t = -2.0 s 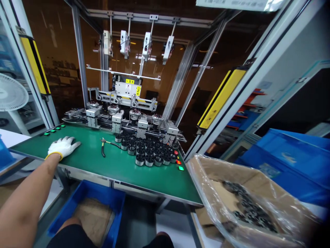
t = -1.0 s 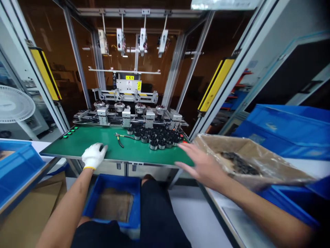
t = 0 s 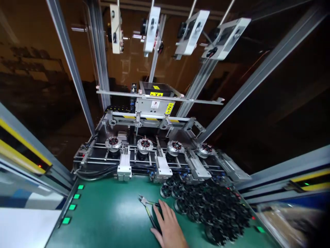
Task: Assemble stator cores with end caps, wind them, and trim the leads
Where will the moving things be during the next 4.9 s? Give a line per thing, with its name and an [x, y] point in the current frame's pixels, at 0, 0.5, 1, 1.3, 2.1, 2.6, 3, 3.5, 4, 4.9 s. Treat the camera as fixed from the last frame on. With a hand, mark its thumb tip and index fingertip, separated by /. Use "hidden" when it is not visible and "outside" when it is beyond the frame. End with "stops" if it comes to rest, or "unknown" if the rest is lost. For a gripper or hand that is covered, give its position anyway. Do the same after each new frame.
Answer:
wire cutters with black and yellow handles: [148, 207] [142, 197] [126, 129] [126, 133] [125, 134] [120, 132] [120, 133] [127, 132] [159, 134] [159, 137]
right hand: [155, 225]/[152, 205] [146, 189]/[136, 205] [120, 128]/[123, 131] [121, 131]/[123, 135] [119, 132]/[122, 136] [115, 131]/[118, 134] [114, 134]/[117, 134] [120, 132]/[123, 136] [153, 136]/[159, 136] [153, 135]/[157, 139]

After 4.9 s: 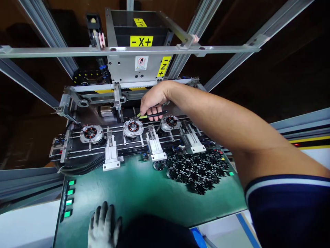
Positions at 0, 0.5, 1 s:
wire cutters with black and yellow handles: [148, 116] [144, 115] [141, 120]
right hand: [140, 117]/[146, 120] [135, 117]/[142, 119] [131, 126]/[140, 124]

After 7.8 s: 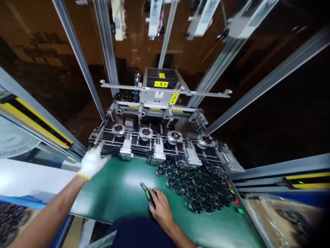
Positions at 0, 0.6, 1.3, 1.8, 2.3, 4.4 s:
copper-wound stator: [119, 128] [120, 129] [106, 194] [116, 178] [115, 184] [115, 184]
copper-wound stator: [146, 132] [146, 132] [145, 131] [129, 182] [126, 184] [126, 184]
copper-wound stator: [175, 136] [175, 136] [175, 136] [175, 136] [175, 136] [114, 191]
left hand: [108, 155]/[104, 145] [125, 133]/[121, 130] [104, 199]/[106, 194] [116, 184]/[116, 180] [174, 145]/[170, 136] [117, 193]/[116, 193]
right hand: [152, 203]/[146, 191] [160, 202]/[160, 191] [146, 138]/[145, 133] [131, 186]/[130, 186] [154, 211]/[154, 197] [208, 147]/[206, 146]

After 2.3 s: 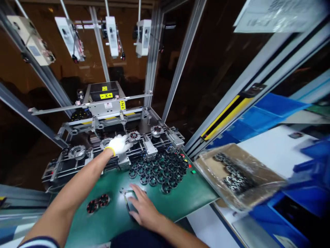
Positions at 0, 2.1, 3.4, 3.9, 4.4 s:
copper-wound stator: [134, 136] [88, 222] hidden [83, 233] [83, 233]
copper-wound stator: [157, 129] [157, 129] [96, 214] [96, 220] [97, 226]
unwound stator core with black end caps: hidden hidden [166, 186] [114, 210] [73, 151]
left hand: [130, 145]/[127, 138] [91, 222]/[92, 223] [101, 214]/[95, 198] [117, 217]/[115, 194] [75, 235]/[68, 225]
right hand: [132, 216]/[128, 202] [157, 135]/[156, 135] [163, 196]/[162, 197] [113, 221]/[116, 224] [75, 159]/[75, 161]

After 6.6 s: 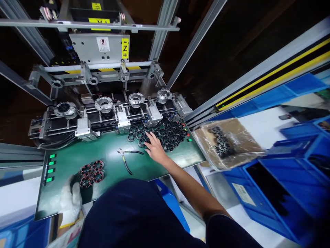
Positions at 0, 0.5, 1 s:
unwound stator core with black end caps: [146, 141] [137, 145] [104, 99]
right hand: [146, 149]/[143, 144] [137, 148]/[137, 149] [105, 104]/[102, 103]

